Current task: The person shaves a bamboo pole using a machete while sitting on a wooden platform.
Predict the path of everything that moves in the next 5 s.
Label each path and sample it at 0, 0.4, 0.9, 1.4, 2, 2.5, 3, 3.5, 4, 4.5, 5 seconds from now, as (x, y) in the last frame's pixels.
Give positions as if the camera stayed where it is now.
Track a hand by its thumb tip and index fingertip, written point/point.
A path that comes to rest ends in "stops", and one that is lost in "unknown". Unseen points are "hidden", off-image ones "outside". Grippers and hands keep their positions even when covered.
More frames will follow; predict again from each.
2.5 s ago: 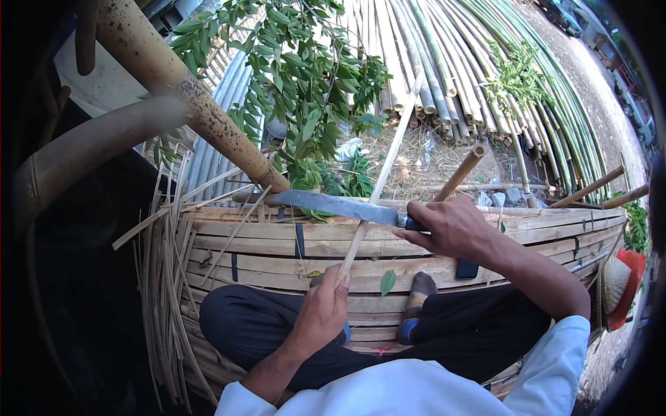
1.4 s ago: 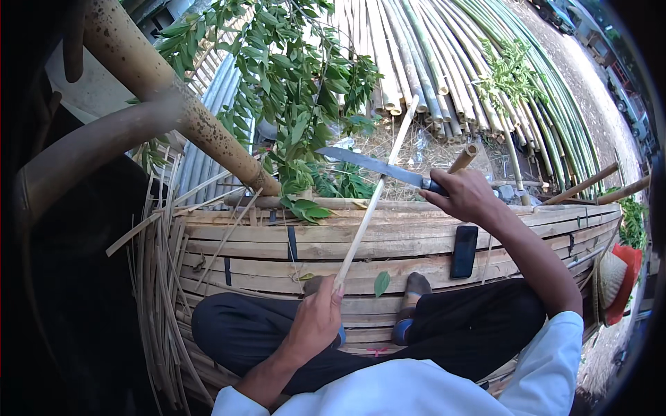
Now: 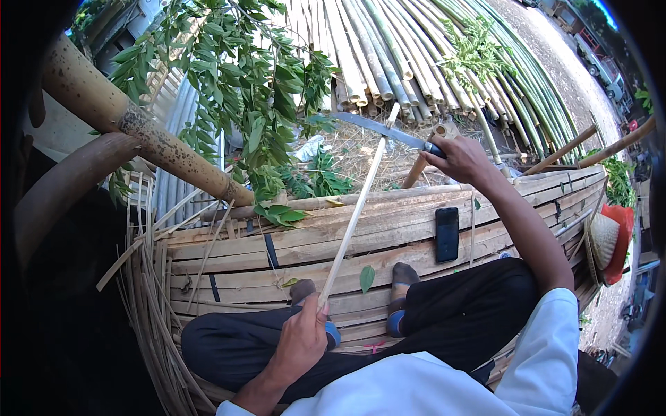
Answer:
machete with black handle: (393, 134) (410, 114) (420, 124) (327, 231) (363, 161) (376, 147) (359, 168) (421, 118) (414, 130) (322, 170) (388, 115)
long thin bamboo strip: (349, 234) (354, 237) (338, 226) (334, 216) (337, 234) (346, 234) (342, 229) (365, 227) (336, 225) (335, 225) (367, 220)
left hand: (325, 307)/(322, 300) (325, 311)/(321, 299) (321, 299)/(318, 299) (319, 292)/(319, 297) (324, 293)/(320, 297) (326, 298)/(321, 299) (328, 302)/(325, 301) (330, 303)/(326, 305) (324, 294)/(323, 298) (331, 277)/(337, 269) (374, 275)/(363, 233)
right hand: (420, 152)/(442, 155) (426, 141)/(444, 147) (435, 147)/(448, 154) (376, 233)/(392, 211) (396, 178)/(415, 172) (403, 167)/(422, 167) (399, 181)/(417, 174) (423, 137)/(440, 145) (419, 144)/(430, 155) (353, 217)/(373, 209) (372, 171)/(384, 176)

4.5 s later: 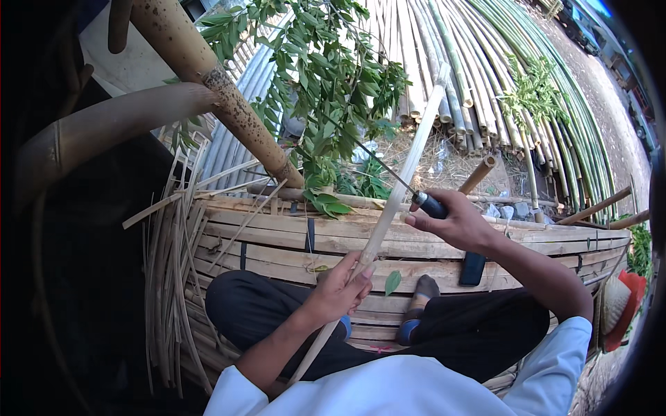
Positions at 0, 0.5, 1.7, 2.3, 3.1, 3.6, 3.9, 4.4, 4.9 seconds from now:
machete with black handle: (387, 168) (454, 134) (380, 213) (368, 229) (372, 210) (363, 234) (379, 210) (360, 242) (415, 169)
long thin bamboo strip: (385, 220) (417, 220) (392, 198) (390, 209) (390, 199) (398, 210) (396, 201) (397, 211) (395, 208)
left hand: (370, 266)/(375, 261) (411, 271)/(408, 233) (376, 255)/(376, 250) (373, 254)/(371, 245) (372, 258)/(370, 242) (374, 264)/(370, 244) (373, 263)/(370, 243) (372, 265)/(372, 250) (372, 270)/(371, 253)
right hand: (407, 215)/(422, 214) (432, 178)/(439, 186) (431, 239)/(440, 226) (426, 245)/(430, 234) (435, 230)/(439, 223) (434, 228)/(438, 221) (440, 227)/(445, 219) (431, 240)/(434, 232) (460, 204)/(463, 201)

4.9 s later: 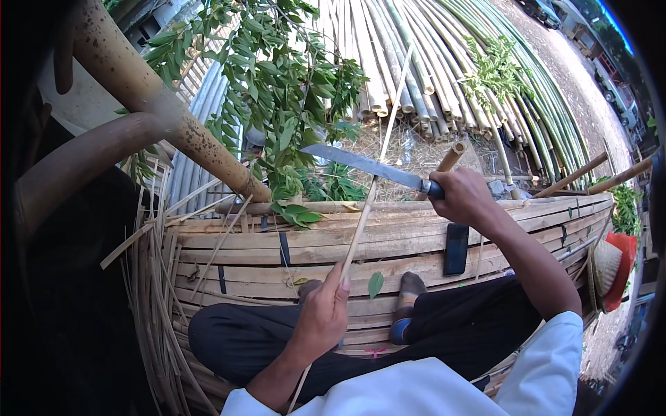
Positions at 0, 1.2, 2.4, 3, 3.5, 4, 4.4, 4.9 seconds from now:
machete with black handle: (380, 170) (420, 140) (355, 213) (352, 210) (335, 241) (359, 208) (350, 210) (329, 252)
long thin bamboo strip: (364, 214) (388, 217) (358, 227) (363, 226) (366, 218) (361, 225) (349, 225) (359, 218)
left hand: (349, 281)/(346, 264) (354, 291)/(357, 279) (345, 277)/(355, 272) (350, 279)/(356, 272) (350, 281)/(359, 274) (349, 277)/(361, 276) (338, 269)/(353, 272) (344, 274)/(357, 278)
right hand: (432, 199)/(435, 195) (453, 179)/(455, 178) (412, 217)/(416, 212) (411, 216)/(414, 209) (405, 236)/(406, 229) (416, 218)/(418, 213) (412, 221)/(412, 213) (404, 234)/(406, 225)

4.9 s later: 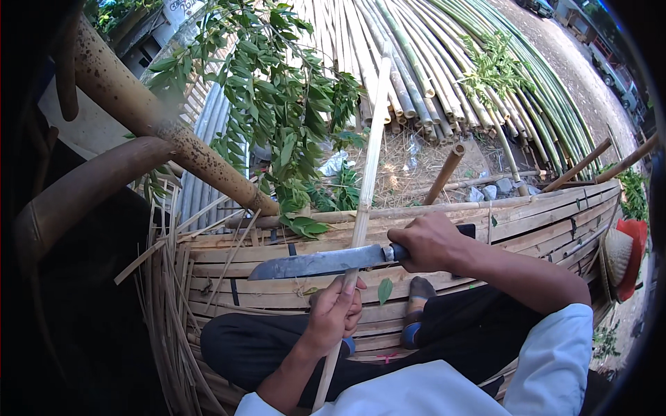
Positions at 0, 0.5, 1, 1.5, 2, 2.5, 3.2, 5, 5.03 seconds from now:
machete with black handle: (335, 261) (361, 192) (340, 249) (374, 175) (340, 245) (353, 212) (357, 211) (437, 117) (445, 115)
long thin bamboo strip: (361, 226) (367, 227) (364, 227) (361, 234) (368, 222) (357, 231) (362, 232) (401, 225) (404, 222)
left hand: (348, 281)/(362, 285) (352, 284)/(366, 288) (350, 284)/(366, 287) (352, 280)/(366, 287) (352, 284)/(366, 292) (344, 279)/(359, 290) (345, 279)/(358, 295) (379, 296)/(381, 292) (378, 298)/(380, 295)
right hand: (408, 239)/(409, 230) (417, 214)/(418, 207) (410, 235)/(412, 229) (425, 206)/(427, 201) (413, 232)/(414, 226) (418, 224)/(418, 215) (418, 219)/(419, 210) (417, 156)/(425, 168) (426, 146)/(433, 159)

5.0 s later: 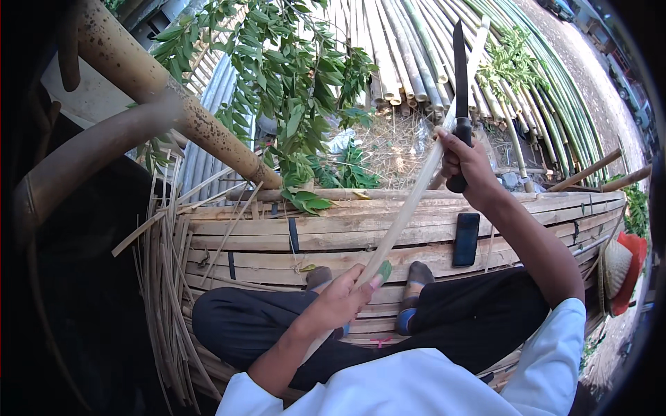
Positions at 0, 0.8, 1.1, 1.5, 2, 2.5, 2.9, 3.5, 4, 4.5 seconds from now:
machete with black handle: (462, 99) (329, 241) (344, 207) (339, 213) (360, 204) (401, 159) (378, 156) (443, 139) (429, 121) (427, 111)
long thin bamboo strip: (411, 203) (364, 180) (361, 177) (357, 176) (376, 185) (386, 189) (375, 189) (412, 198) (389, 185) (381, 195)
left hand: (378, 279)/(380, 277) (347, 257)/(349, 268) (345, 260)/(344, 272) (346, 258)/(346, 272) (353, 265)/(352, 280) (359, 273)/(359, 281) (353, 273)/(352, 286) (367, 291)/(366, 295) (362, 272)/(361, 286) (355, 276)/(353, 294)
right hand: (440, 128)/(446, 141) (381, 255)/(403, 234) (389, 226)/(414, 210) (385, 232)/(414, 214) (410, 211)/(438, 193) (442, 183)/(465, 169) (435, 170)/(438, 166) (491, 153)/(491, 150) (463, 151)/(467, 149) (462, 153)/(464, 153)

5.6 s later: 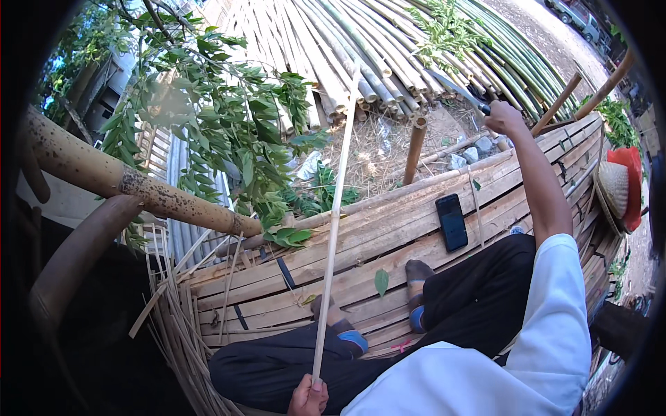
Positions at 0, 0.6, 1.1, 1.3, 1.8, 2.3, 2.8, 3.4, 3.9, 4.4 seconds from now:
machete with black handle: (463, 94) (345, 129) (349, 134) (352, 123) (355, 127) (372, 110) (412, 87) (319, 263) (333, 233) (345, 176)
long thin bamboo strip: (335, 220) (320, 201) (330, 189) (330, 187) (342, 191) (347, 193) (349, 195) (319, 186) (330, 194) (330, 210)
left hand: (315, 383)/(321, 391) (319, 342)/(323, 351) (327, 349)/(326, 354) (329, 351)/(329, 355) (330, 357)/(332, 361) (334, 356)/(336, 361) (337, 347)/(337, 352) (334, 287)/(331, 289) (338, 296)/(332, 294) (341, 297)/(334, 295)
right hand: (489, 117)/(494, 117) (392, 154)/(395, 146) (399, 147)/(401, 143) (403, 145)/(405, 142) (408, 142)/(409, 139) (420, 132)/(418, 126) (423, 110)/(427, 110) (385, 240)/(390, 228) (396, 211)/(398, 203) (402, 189)/(404, 185)

